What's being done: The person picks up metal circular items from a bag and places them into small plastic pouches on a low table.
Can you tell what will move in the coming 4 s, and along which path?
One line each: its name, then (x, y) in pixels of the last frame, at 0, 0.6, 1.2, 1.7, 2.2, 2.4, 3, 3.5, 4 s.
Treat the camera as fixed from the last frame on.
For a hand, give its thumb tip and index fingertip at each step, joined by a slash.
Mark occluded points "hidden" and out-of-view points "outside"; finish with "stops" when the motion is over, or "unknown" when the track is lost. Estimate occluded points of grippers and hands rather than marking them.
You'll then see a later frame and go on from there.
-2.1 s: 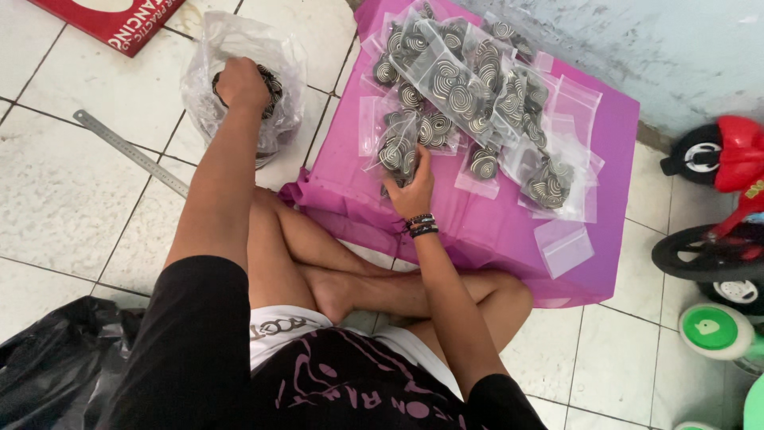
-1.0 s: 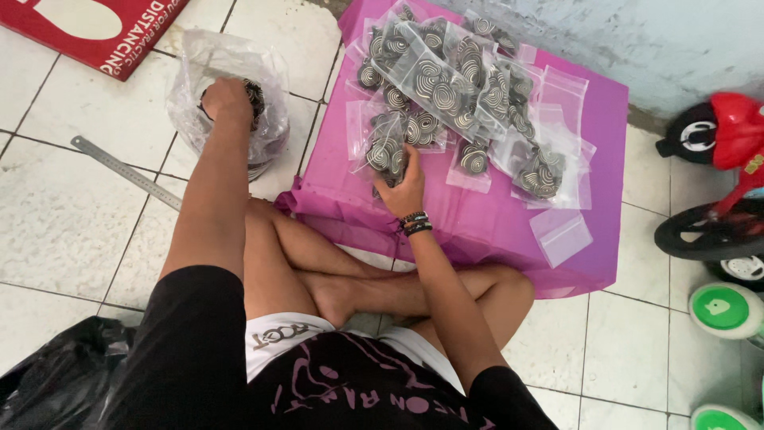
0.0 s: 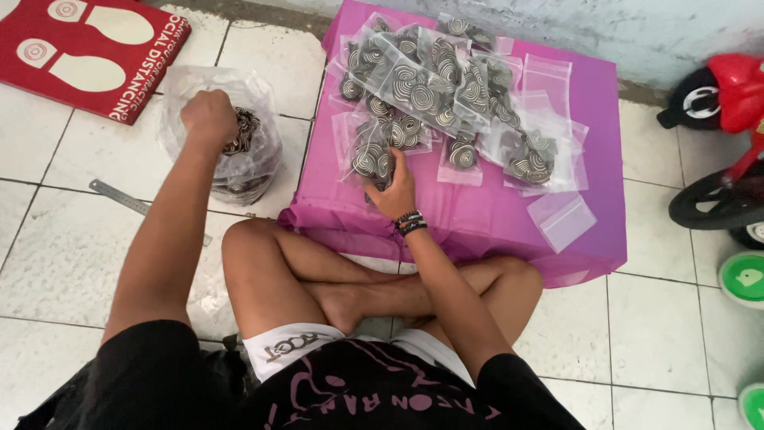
small spiral-patterned metal disc: hidden (234, 104) (340, 138) (351, 141) (357, 145) hidden hidden hidden hidden
left hand: (228, 121)/(224, 116) (241, 114)/(227, 104) (343, 142)/(329, 136) (356, 145)/(342, 138) (353, 150)/(353, 142) (353, 148)/(359, 143) (356, 157)/(343, 148) (332, 143)/(321, 140) (356, 155)/(341, 139)
right hand: (365, 179)/(387, 147) (361, 178)/(385, 151) (364, 180)/(387, 147) (364, 180)/(386, 146) (362, 182)/(383, 146) (363, 182)/(383, 147) (358, 181)/(386, 152) (395, 181)/(395, 165) (408, 187)/(413, 175)

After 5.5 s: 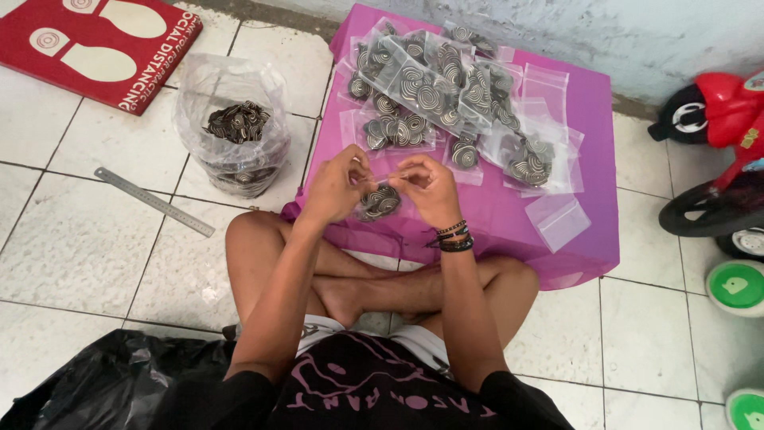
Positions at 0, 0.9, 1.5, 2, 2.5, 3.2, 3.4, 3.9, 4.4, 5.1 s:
clear zip pouch filled with spiral discs: (380, 198) (384, 205) (372, 206) (375, 211) (377, 209) (380, 208) (381, 196) (381, 196) (395, 190) (384, 204)
left hand: (376, 190)/(368, 170) (385, 185)/(379, 167) (369, 189)/(367, 169) (371, 198)/(376, 171) (370, 197)/(372, 166) (374, 197)/(374, 151) (374, 182)/(372, 147) (370, 174)/(373, 168) (373, 167)/(370, 160) (371, 167)/(366, 163)
right hand: (388, 181)/(395, 163) (391, 181)/(406, 162) (381, 190)/(393, 169) (379, 196)/(387, 170) (378, 193)/(384, 175) (382, 193)/(392, 162) (384, 199)/(390, 175) (402, 205)/(407, 181) (424, 206)/(428, 190) (400, 222)/(406, 200)

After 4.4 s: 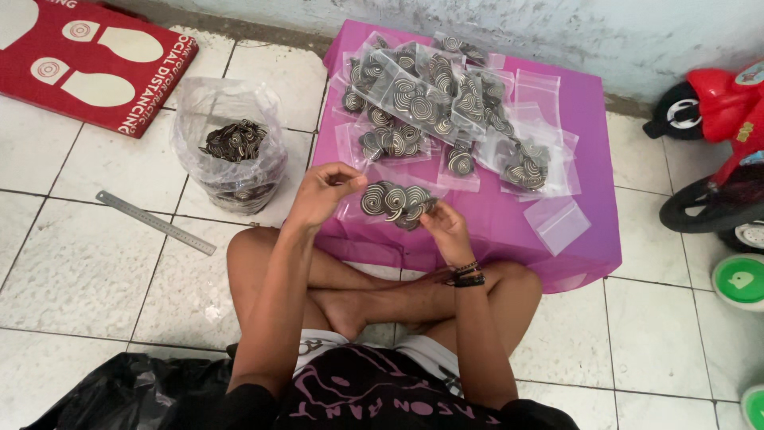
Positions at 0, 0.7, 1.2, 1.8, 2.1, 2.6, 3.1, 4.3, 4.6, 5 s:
clear zip pouch filled with spiral discs: (392, 201) (382, 215) (395, 201) (419, 182) (412, 184) (405, 161) (411, 85) stops
left hand: (368, 180)/(364, 174) (366, 180)/(361, 176) (362, 176)/(358, 176) (386, 206)/(379, 196) (396, 213)/(376, 186) (398, 209)/(373, 181) (371, 221)/(360, 207) (352, 186)/(349, 174) stops
right hand: (422, 216)/(425, 199) (399, 233)/(403, 210) (420, 222)/(431, 204) (444, 197)/(446, 190) (426, 198)/(444, 188) (420, 180)/(452, 169) (442, 152)/(450, 143) (501, 159)/(500, 149) stops

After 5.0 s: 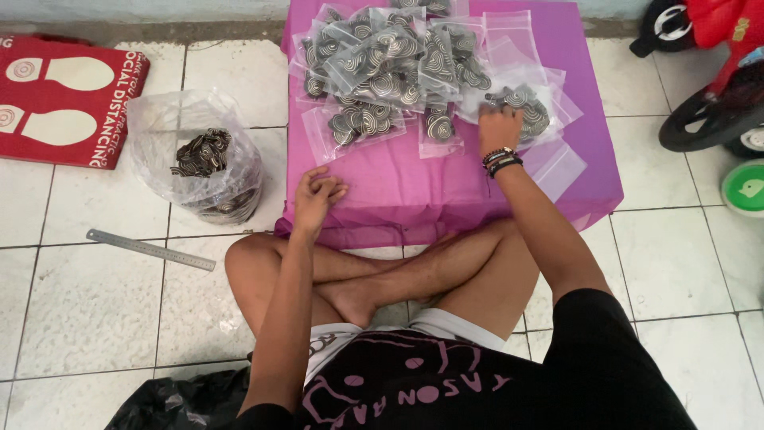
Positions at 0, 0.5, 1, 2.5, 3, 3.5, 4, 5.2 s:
empty clear zip pouch: hidden hidden (506, 107) (368, 171) (367, 165) (364, 165) (368, 169) (377, 176)
left hand: (333, 179)/(327, 168) (333, 179)/(326, 168) (333, 178)/(328, 171) (328, 164)/(332, 160) (326, 166)/(330, 158) (332, 166)/(336, 164) (338, 167)/(340, 160) (340, 171)/(339, 151)
right hand: (487, 113)/(486, 109) (490, 120)/(485, 125) (485, 89)/(482, 86) (399, 154)/(403, 153) (397, 150)/(401, 149) (387, 154)/(393, 154) (356, 156)/(372, 158) (334, 167)/(340, 153)

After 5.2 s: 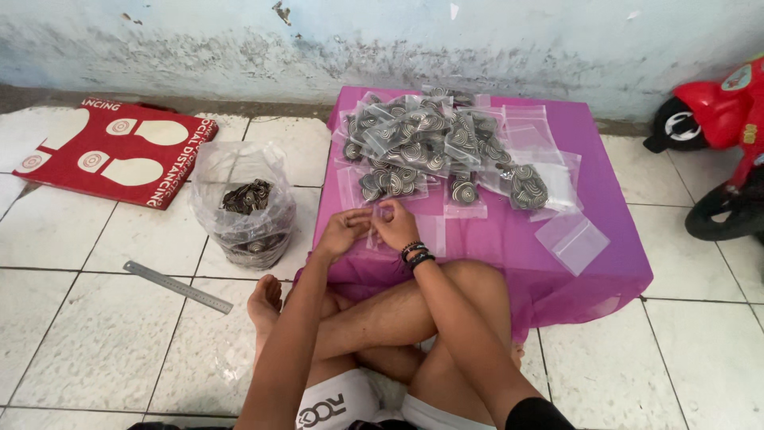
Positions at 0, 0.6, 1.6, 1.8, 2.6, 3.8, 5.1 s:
empty clear zip pouch: (408, 233) (414, 239) (421, 240) (415, 233) (396, 231) (389, 229) (381, 235)
left hand: (373, 225)/(375, 207) (379, 231)/(380, 215) (384, 236)/(386, 227) (385, 236)/(389, 229) (382, 234)/(380, 220) (371, 232)/(371, 216) (365, 223)/(369, 209)
right hand: (369, 221)/(375, 209) (385, 227)/(382, 211) (381, 238)/(373, 220) (381, 237)/(370, 219) (383, 252)/(383, 204) (373, 249)/(374, 209) (364, 255)/(367, 219)

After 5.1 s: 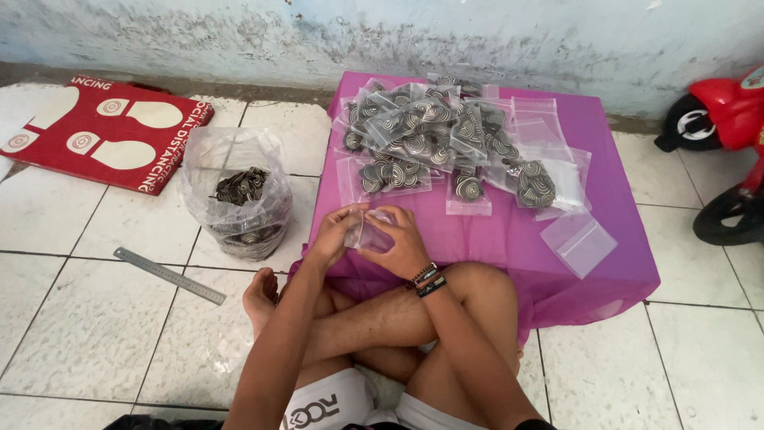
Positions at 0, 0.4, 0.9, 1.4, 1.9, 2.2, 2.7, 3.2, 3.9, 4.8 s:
empty clear zip pouch: (378, 232) (377, 230) (388, 229) (387, 226) (387, 222) (379, 212) stops
left hand: (363, 219)/(367, 204) (362, 219)/(365, 204) (377, 235)/(380, 218) (372, 220)/(370, 209) (373, 223)/(368, 210) (363, 216)/(366, 201) (357, 213)/(361, 199) (358, 214)/(362, 199) (363, 215)/(367, 204) (358, 213)/(356, 211)
right hand: (361, 253)/(364, 215) (357, 252)/(368, 216) (371, 243)/(386, 207) (377, 230)/(399, 204) (380, 230)/(385, 234) (406, 219)/(418, 204) (415, 208)/(419, 194) (413, 209)/(413, 199) (410, 218)/(415, 201) (406, 208)/(411, 206)

